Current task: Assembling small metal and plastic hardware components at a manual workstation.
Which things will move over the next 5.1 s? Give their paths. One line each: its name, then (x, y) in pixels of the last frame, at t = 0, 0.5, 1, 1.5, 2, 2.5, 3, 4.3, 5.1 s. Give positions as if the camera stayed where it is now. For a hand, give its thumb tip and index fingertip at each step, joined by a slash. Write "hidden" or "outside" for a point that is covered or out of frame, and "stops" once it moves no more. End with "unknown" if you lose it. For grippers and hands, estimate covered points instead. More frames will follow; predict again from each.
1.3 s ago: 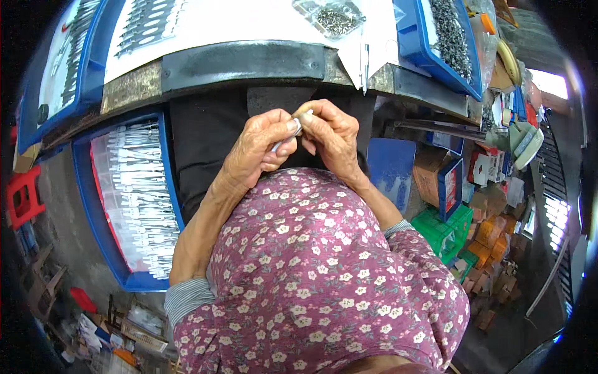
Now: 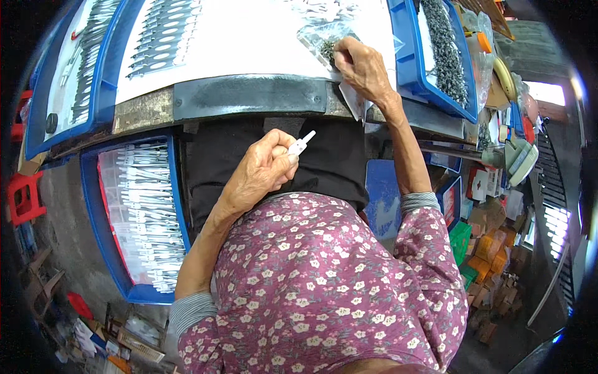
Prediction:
slim metal and white plastic component: (298, 147) (299, 134) (295, 128) (298, 135) (298, 144) (292, 158) (292, 162) (295, 167) (288, 174)
left hand: (296, 152)/(298, 152) (297, 141)/(298, 141) (295, 136)/(294, 135) (297, 141)/(295, 136) (295, 151)/(292, 143) (292, 161)/(289, 160) (291, 165)/(290, 167) (294, 160)/(294, 167) (289, 173)/(287, 162)
right hand: (338, 54)/(340, 52) (340, 56)/(341, 59) (309, 124)/(312, 122) (312, 134)/(314, 131) (306, 146)/(312, 145) (301, 158)/(298, 150) (302, 155)/(294, 154) (307, 155)/(299, 154) (294, 179)/(288, 163)

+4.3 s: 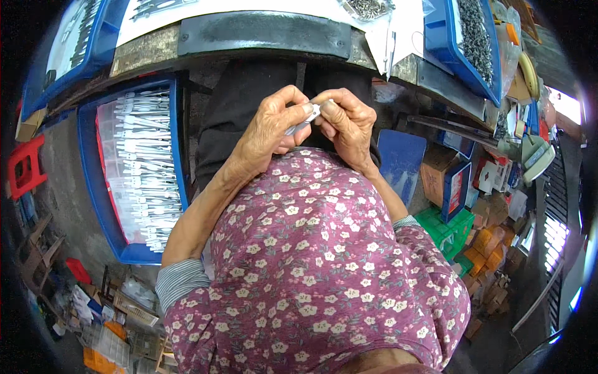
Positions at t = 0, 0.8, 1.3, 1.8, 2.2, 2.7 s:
slim metal and white plastic component: (309, 114) (301, 120) (298, 107) (266, 45) (258, 3) hidden
left hand: (310, 105)/(309, 114) (303, 118)/(301, 108) (298, 104)/(296, 94) (273, 66)/(282, 42) (252, 20)/outside (264, 99)/(277, 79)
right hand: (324, 102)/(314, 101) (307, 126)/(302, 109) (302, 114)/(297, 97) (301, 74)/(275, 55) (288, 23)/(272, 7) outside

